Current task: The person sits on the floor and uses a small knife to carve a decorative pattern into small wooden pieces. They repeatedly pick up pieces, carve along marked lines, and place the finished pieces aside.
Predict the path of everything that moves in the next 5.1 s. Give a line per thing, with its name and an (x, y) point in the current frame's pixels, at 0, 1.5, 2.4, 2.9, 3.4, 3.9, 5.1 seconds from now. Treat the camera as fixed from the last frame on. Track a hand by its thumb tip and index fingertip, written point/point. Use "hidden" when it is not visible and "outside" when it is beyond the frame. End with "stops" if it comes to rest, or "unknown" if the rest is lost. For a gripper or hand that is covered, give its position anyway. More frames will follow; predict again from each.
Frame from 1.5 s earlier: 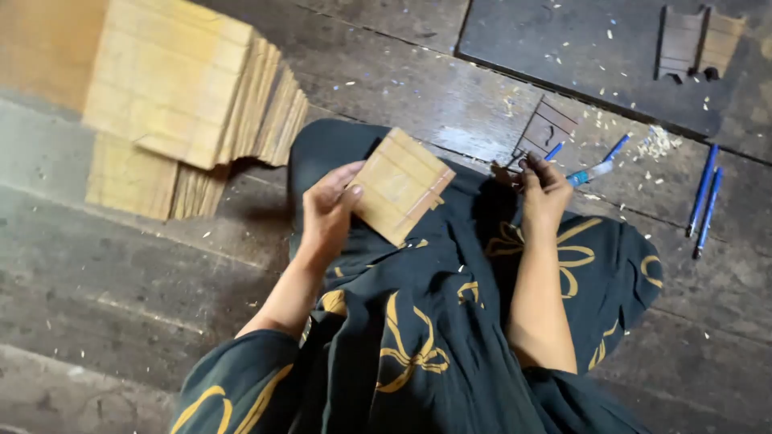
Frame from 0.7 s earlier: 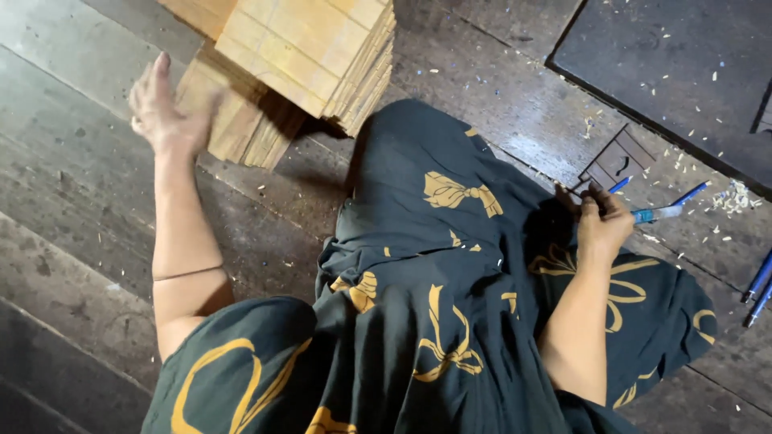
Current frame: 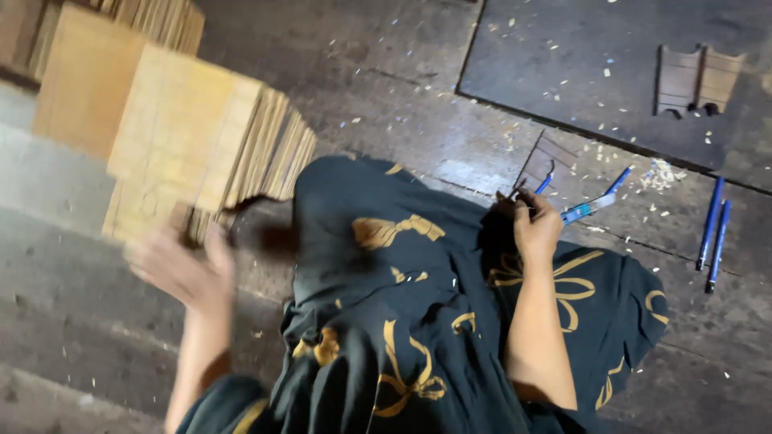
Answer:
light wooden tile: hidden (480, 103) (486, 135) (481, 123) (484, 129) stops
dark wooden template with a cutout hole: (545, 166) (553, 165) (543, 171) (499, 143) (481, 140) (484, 129) (486, 130)
short blue pencil: (543, 186) (543, 186) (543, 186) (543, 186) (543, 186) (543, 186) (519, 157)
left hand: (210, 227)/(162, 214) (454, 124)/(448, 124) (474, 172)/(480, 129) (467, 159)/(468, 116) (460, 150)/(461, 124) (464, 149)/(464, 114) (493, 135)/(489, 118)
right hand: (523, 203)/(521, 191) (512, 184)/(571, 175) (517, 193)/(559, 189) (477, 170)/(518, 151) (479, 173)/(498, 156) (480, 161)/(497, 145) (517, 149)/(521, 143)

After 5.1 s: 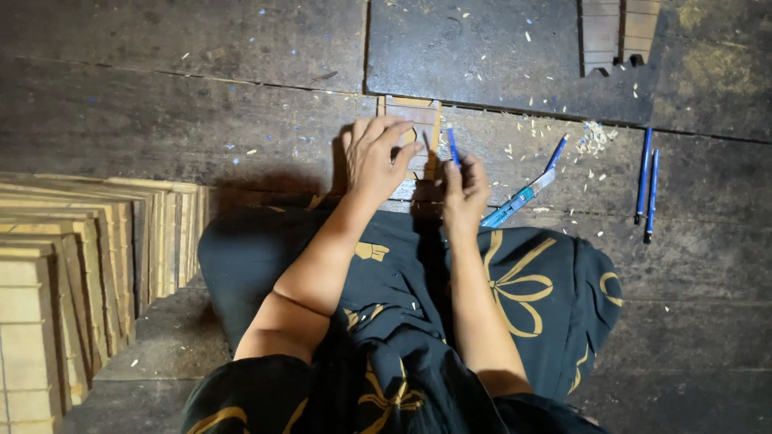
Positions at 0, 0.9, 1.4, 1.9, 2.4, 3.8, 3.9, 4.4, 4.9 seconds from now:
short blue pencil: (454, 149) (424, 168) (422, 181) (427, 178) (427, 187) (423, 193) (424, 185) stops
blue-handled knife: (519, 200) (525, 199) (461, 179) (463, 184) (490, 187) (523, 180) (521, 179) (466, 182) (471, 182)
left hand: (421, 148)/(412, 128) (432, 159)/(441, 139) (437, 162)/(445, 161) (436, 167)/(443, 173) (438, 186)/(453, 173) (436, 190)/(446, 165) stops
right hand: (452, 162)/(454, 152) (532, 174)/(546, 159) (449, 166)/(458, 135) (440, 169)/(443, 141) (457, 169)/(455, 151) (498, 156)/(494, 141) (498, 158)/(493, 142) (445, 173)/(447, 145) (448, 171)/(447, 146)

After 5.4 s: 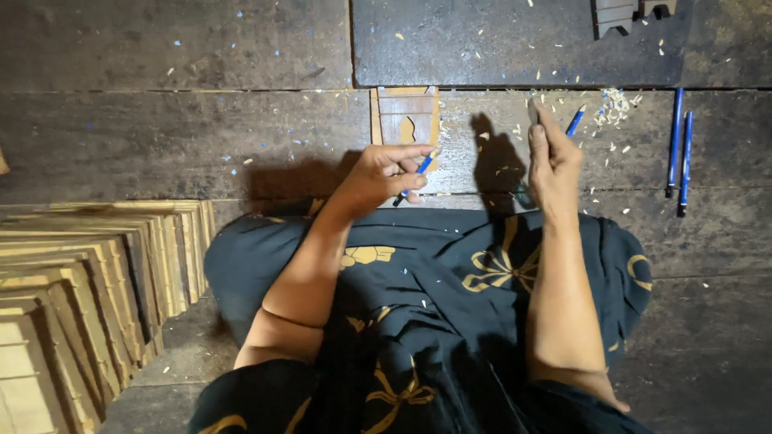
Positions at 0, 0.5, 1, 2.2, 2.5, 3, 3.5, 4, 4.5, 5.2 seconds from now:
short blue pencil: (416, 176) (420, 172) (420, 171) (417, 159) (427, 148) (442, 111) (433, 196) (443, 106) (427, 210) (379, 115)
blue-handled knife: (532, 157) (459, 174) (511, 156) (525, 157) stops
left hand: (427, 184)/(433, 151) (435, 177)/(437, 147) (430, 179)/(435, 149) (427, 154)/(426, 137) (416, 145)/(412, 134) (407, 166)/(400, 120) (409, 168)/(400, 121) (408, 166)/(400, 122) (405, 155)/(403, 122) (400, 110)/outside
right hand: (539, 129)/(530, 107) (436, 163)/(436, 132) (505, 133)/(501, 115) (438, 174)/(455, 140) (427, 166)/(426, 158) (446, 123)/(447, 111) (444, 205)/(437, 201) (449, 121)/(444, 109) (439, 224)/(434, 216) (383, 147)/(380, 116)

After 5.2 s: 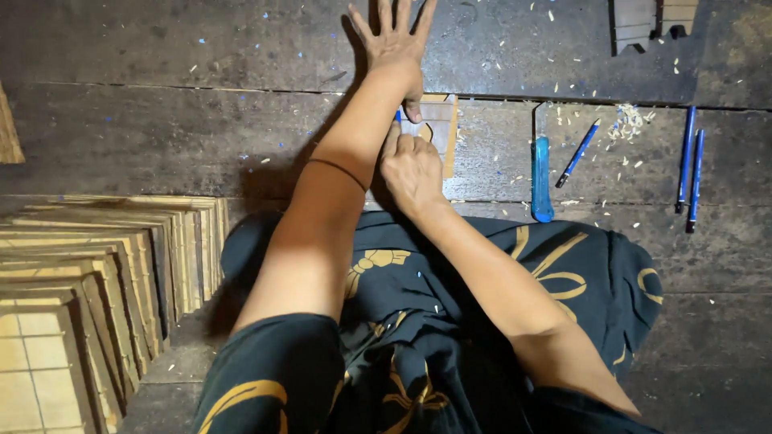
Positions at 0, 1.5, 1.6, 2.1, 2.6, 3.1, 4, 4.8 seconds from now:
short blue pencil: (397, 121) hidden hidden (429, 197) (421, 186) (420, 189) (405, 204) (428, 134)
left hand: (418, 116)/outside (404, 106)/outside (409, 109)/outside (405, 107)/(415, 108) (410, 165)/(414, 119) (409, 167)/(414, 121) (409, 165)/(413, 120) (406, 158)/(414, 120)
right hand: (399, 151)/(398, 122) (395, 141)/(389, 145) (390, 145)/(392, 144) (443, 217)/(439, 196) (428, 211)/(429, 186) (431, 209)/(429, 188) (417, 213)/(414, 215) (437, 147)/(434, 145)

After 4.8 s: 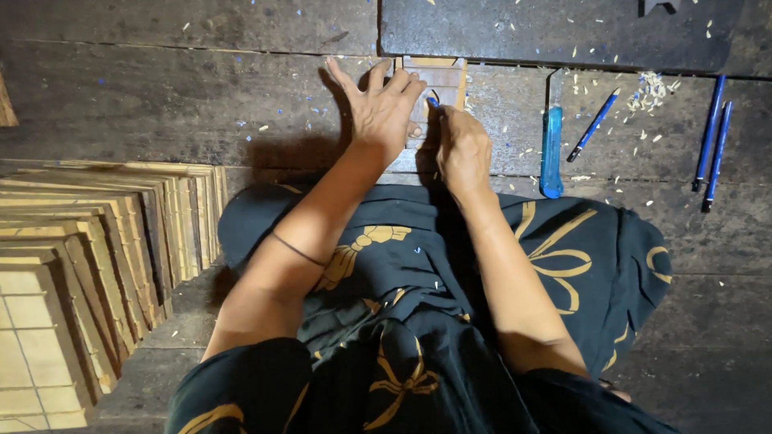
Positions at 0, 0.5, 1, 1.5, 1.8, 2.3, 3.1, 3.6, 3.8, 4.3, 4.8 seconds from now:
short blue pencil: (435, 104) (434, 108) (435, 109) (437, 110) (433, 107) (429, 114) (432, 113) (434, 112) (435, 112) (435, 88) (435, 63)
left hand: (412, 130)/(421, 89) (413, 130)/(422, 87) (415, 129)/(423, 88) (404, 121)/(423, 84) (412, 125)/(423, 86) (419, 106)/(423, 87) (393, 119)/(404, 109) (403, 122)/(416, 87) (403, 121)/(414, 89) (403, 126)/(418, 84) (413, 131)/(414, 87)
right hand: (445, 118)/(442, 115) (447, 115)/(454, 134) (476, 125)/(453, 122) (437, 134)/(432, 117) (425, 135)/(426, 114) (422, 132)/(420, 122) (422, 102)/(422, 103) (426, 82)/(440, 87) (427, 83)/(431, 88) (435, 81)/(438, 92) (434, 58)/(437, 50)

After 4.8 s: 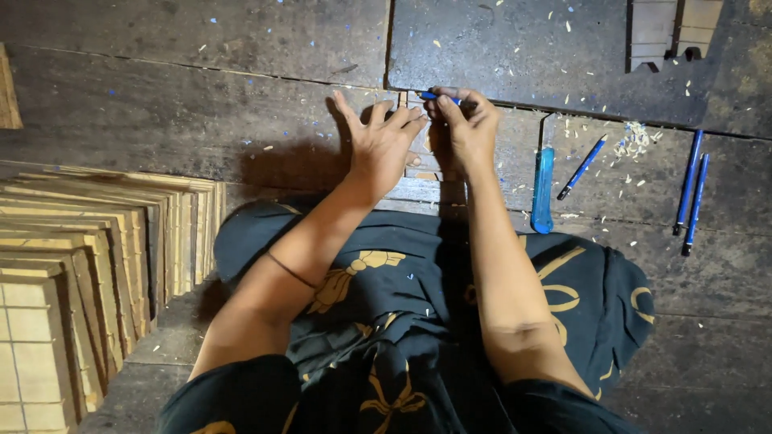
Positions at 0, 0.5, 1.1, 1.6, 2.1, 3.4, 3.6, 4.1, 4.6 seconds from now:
light wooden tile: (429, 136) (429, 136) (429, 136) (433, 139) (451, 233) (6, 424) stops
dark wooden template with a cutout hole: (429, 137) (429, 137) (433, 136) (499, 161) (504, 153) (498, 175) (496, 167) stops
short blue pencil: (439, 98) (449, 84) (507, 206) stops
left hand: (416, 161)/(420, 121) (407, 152)/(422, 117) (410, 154)/(423, 122) (457, 163)/(425, 113) (454, 286)/(435, 201) outside (299, 360)/(286, 346) outside outside
right hand: (442, 96)/(444, 90) (440, 87)/(442, 88) (428, 167)/(430, 137) (464, 209)/(490, 178) (477, 201)/(489, 184) (465, 201)/(496, 185) (463, 193)/(496, 177) (462, 188)/(498, 172) (465, 187)/(501, 172)

